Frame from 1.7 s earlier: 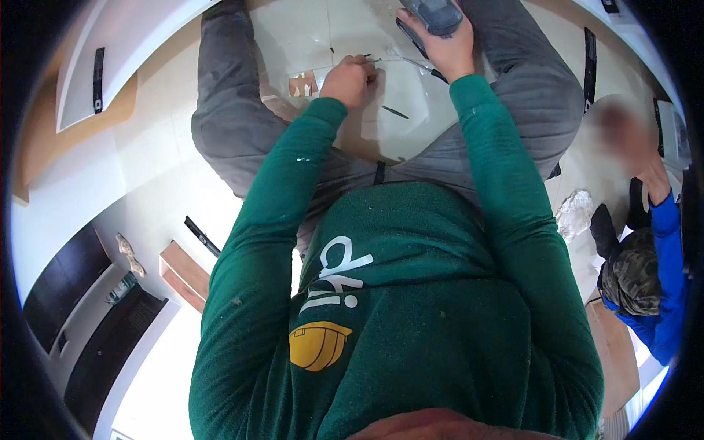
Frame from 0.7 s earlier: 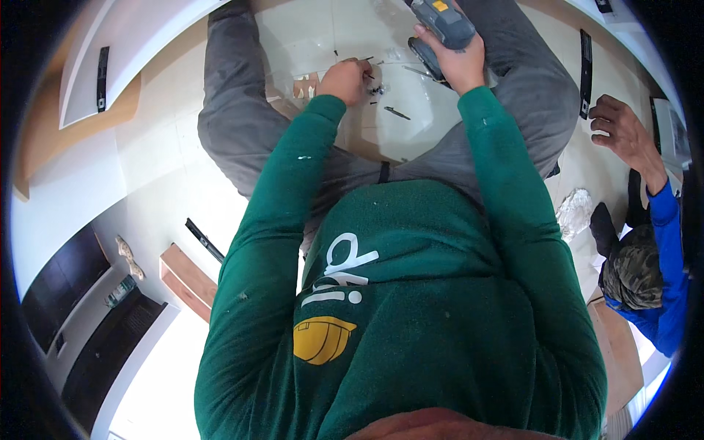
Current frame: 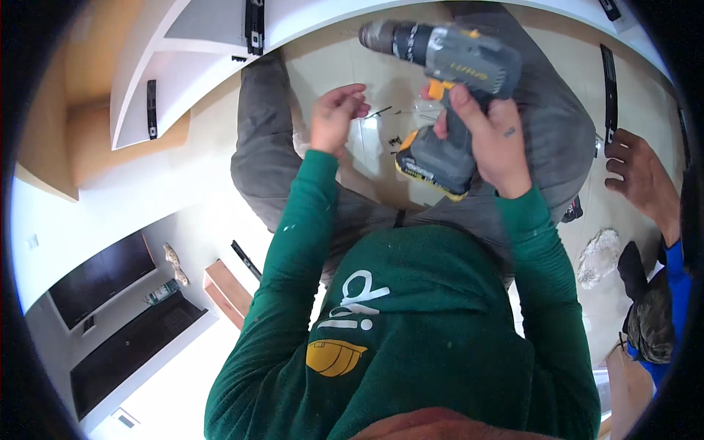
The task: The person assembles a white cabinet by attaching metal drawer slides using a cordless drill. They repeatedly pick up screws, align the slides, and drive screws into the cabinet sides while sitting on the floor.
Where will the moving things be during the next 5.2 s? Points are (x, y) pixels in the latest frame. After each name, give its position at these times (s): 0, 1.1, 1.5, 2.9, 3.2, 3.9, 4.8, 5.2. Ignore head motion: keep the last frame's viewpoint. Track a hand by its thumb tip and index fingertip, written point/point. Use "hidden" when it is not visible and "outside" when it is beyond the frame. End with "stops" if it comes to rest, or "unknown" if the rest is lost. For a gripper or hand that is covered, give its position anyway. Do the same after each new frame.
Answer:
gray and yellow cordless drill: (460, 82) (430, 62) (438, 60) (366, 62) (345, 32) (328, 22) (321, 18) (319, 19)
small black screw: hidden (308, 43) (315, 35) (275, 46) (260, 30) hidden hidden hidden
short screwdriver bit: hidden (337, 26) (344, 20) (287, 37) (272, 17) (267, 17) (262, 17) (260, 18)
left hand: (358, 95)/(362, 95) (297, 44)/(309, 40) (303, 40)/(313, 34) (270, 48)/(282, 44) (259, 36)/(269, 31) (271, 38)/(267, 28) (247, 40)/(260, 33) (247, 48)/(269, 40)
right hand: (448, 92)/(437, 85) (429, 60)/(411, 65) (436, 62)/(416, 65) (351, 69)/(343, 69) (326, 26)/(324, 38) (308, 21)/(309, 33) (296, 16)/(302, 30) outside/(303, 14)

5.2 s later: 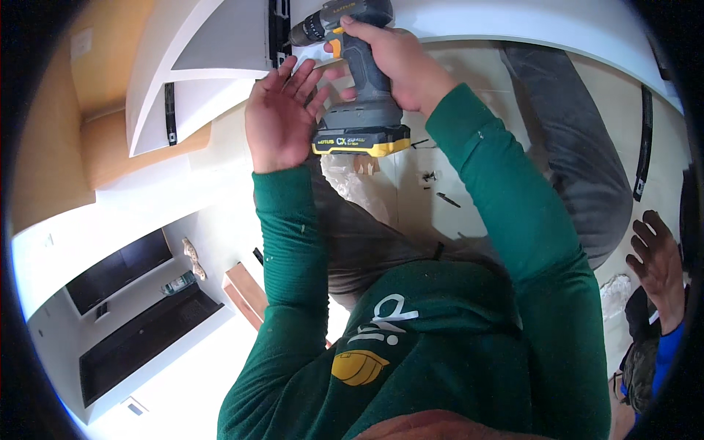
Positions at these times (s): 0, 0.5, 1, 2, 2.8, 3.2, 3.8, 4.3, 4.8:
gray and yellow cordless drill: (357, 46) (360, 50) (363, 41) (371, 32) (372, 34) (367, 38) (375, 67) (373, 72) (374, 74)
left hand: (273, 75)/(297, 63) (244, 102)/(262, 89) (304, 66)/(293, 93) (302, 53)/(306, 71) (302, 52)/(305, 72) (297, 56)/(299, 74) (298, 54)/(294, 78) (293, 53)/(290, 78) (292, 54)/(290, 78)
right hand: (341, 19)/(338, 36) (340, 28)/(340, 38) (350, 22)/(342, 40) (360, 12)/(355, 25) (359, 10)/(353, 24) (351, 14)/(348, 31) (346, 15)/(343, 37) (340, 17)/(338, 40) (337, 18)/(335, 40)

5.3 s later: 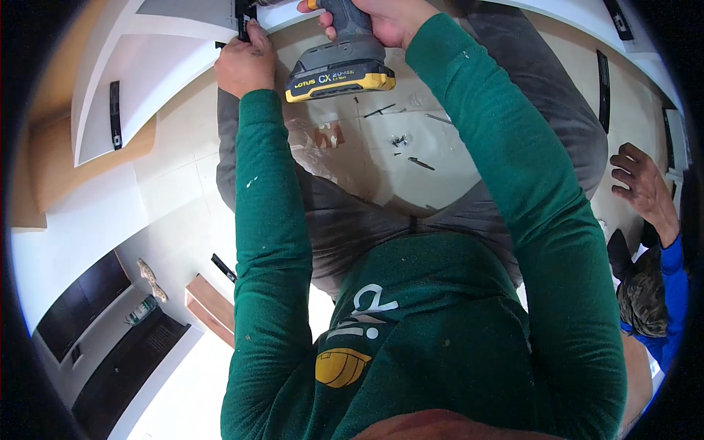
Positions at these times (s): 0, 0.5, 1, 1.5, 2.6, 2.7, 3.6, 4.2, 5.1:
gray and yellow cordless drill: (348, 29) (348, 30) (346, 28) (341, 33) (391, 29) (401, 36) (425, 80) (430, 73) (423, 78)
short screwdriver bit: hidden hidden hidden hidden hidden hidden (363, 46) (370, 34) (367, 40)
left hand: (255, 20)/(247, 48) (255, 20)/(247, 49) (253, 22)/(243, 50) (248, 27)/(241, 50) (252, 26)/(242, 51) (251, 27)/(244, 51) (245, 31)/(238, 56) (242, 27)/(229, 56) (246, 26)/(230, 56)
right hand: outside outside/(307, 4) outside/(309, 4) outside/(302, 3) (367, 40)/(362, 37) (378, 52)/(372, 45) (428, 98)/(415, 47) (429, 93)/(423, 40) (425, 97)/(417, 46)

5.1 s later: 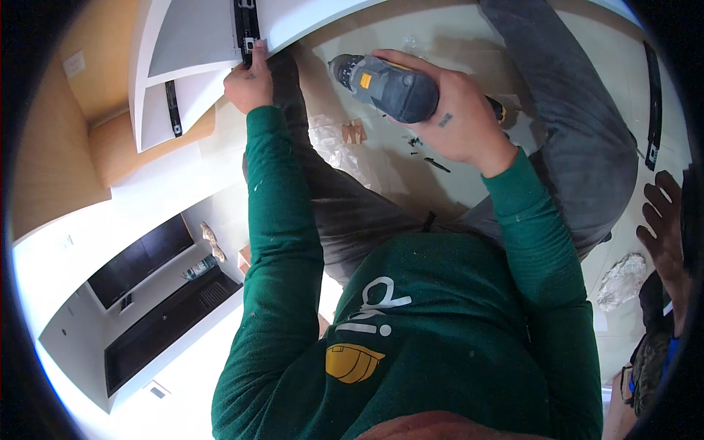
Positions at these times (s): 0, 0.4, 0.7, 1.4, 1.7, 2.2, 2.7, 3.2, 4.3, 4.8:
gray and yellow cordless drill: (394, 89) (400, 81) (399, 82) (394, 86) (389, 81) (401, 71) (404, 71) (394, 74) (428, 111) (437, 124)
short screwdriver bit: (329, 63) (334, 49) (331, 58) (290, 72) (291, 64) (312, 53) (313, 50) (303, 58) (326, 77) (351, 88)
left hand: (260, 44)/(256, 67) (264, 46)/(258, 69) (268, 50)/(261, 72) (263, 60)/(269, 80) (256, 50)/(252, 65) (256, 53)/(253, 67) (257, 55)/(251, 75) (259, 49)/(252, 68) (323, 59)/(363, 53) (371, 61)/(389, 76)
right hand: (400, 108)/(383, 57) (406, 102)/(387, 49) (403, 106)/(388, 53) (374, 107)/(376, 82) (367, 101)/(371, 88) (377, 89)/(382, 78) (378, 87)/(384, 78) (366, 90)/(375, 81) (419, 118)/(413, 95) (416, 143)/(417, 126)

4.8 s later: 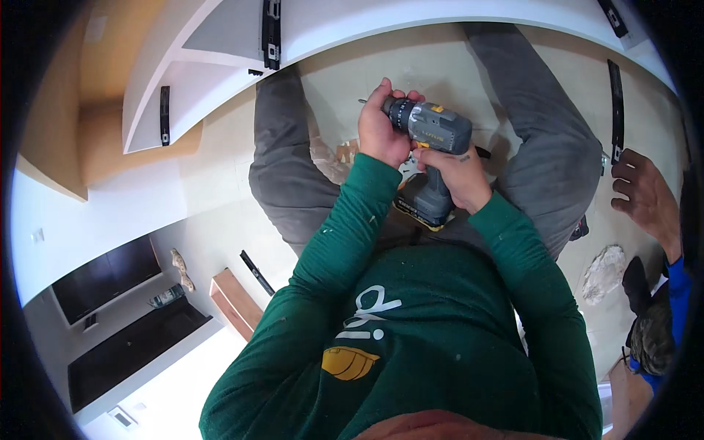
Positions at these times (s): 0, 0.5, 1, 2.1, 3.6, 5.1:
gray and yellow cordless drill: (435, 137) (439, 136) (473, 124) (453, 127) (438, 137) (463, 122)
thin twist drill bit: (390, 130) (390, 130) (390, 130) (328, 70) (346, 81) (360, 73)
left hand: (379, 81)/(394, 95) (378, 92)/(402, 94) (373, 98)/(353, 108) (330, 72)/(342, 71) (349, 83)/(367, 79) (355, 77)/(386, 52)
right hand: (416, 153)/(417, 138) (422, 147)/(426, 135) (454, 126)/(458, 117) (462, 120)/(435, 110) (419, 164)/(427, 106) (462, 141)/(437, 114)

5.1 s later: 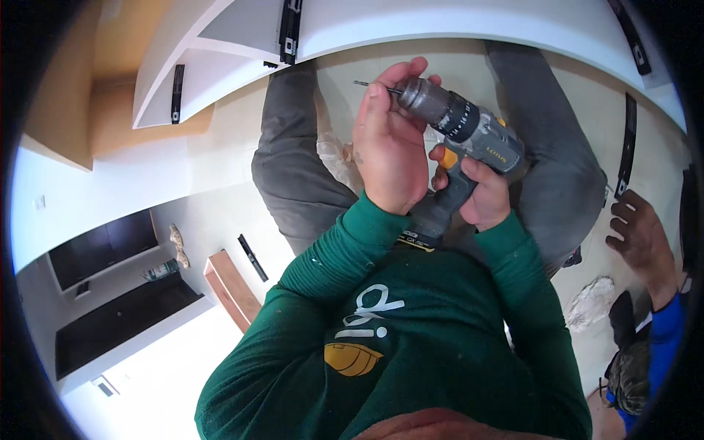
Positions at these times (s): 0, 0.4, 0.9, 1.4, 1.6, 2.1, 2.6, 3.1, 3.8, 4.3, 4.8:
gray and yellow cordless drill: (471, 143) (490, 145) (466, 139) (444, 160) (444, 162) (445, 164) (438, 166) (436, 166) (427, 170) (411, 178) (381, 63)
thin twist drill bit: (374, 86) (371, 73) (361, 77) (356, 85) (360, 82) (361, 78) (361, 81) (359, 83) (360, 87) (353, 107) (309, 34)
left hand: (370, 88)/(404, 65) (378, 79)/(413, 62) (365, 81)/(397, 75) (358, 87)/(381, 89) (366, 87)/(384, 89) (365, 83)/(387, 85) (363, 86)/(386, 87) (365, 88)/(384, 91) (374, 88)/(396, 98) (378, 105)/(385, 117) (318, 29)/(332, 32)
right hand: (467, 161)/(447, 130) (481, 167)/(452, 133) (478, 167)/(454, 126) (424, 178)/(437, 119) (425, 178)/(439, 120) (423, 177)/(441, 117) (420, 175)/(439, 119) (421, 177)/(437, 119) (419, 177)/(434, 118) (414, 183)/(410, 132) (368, 53)/(364, 57)

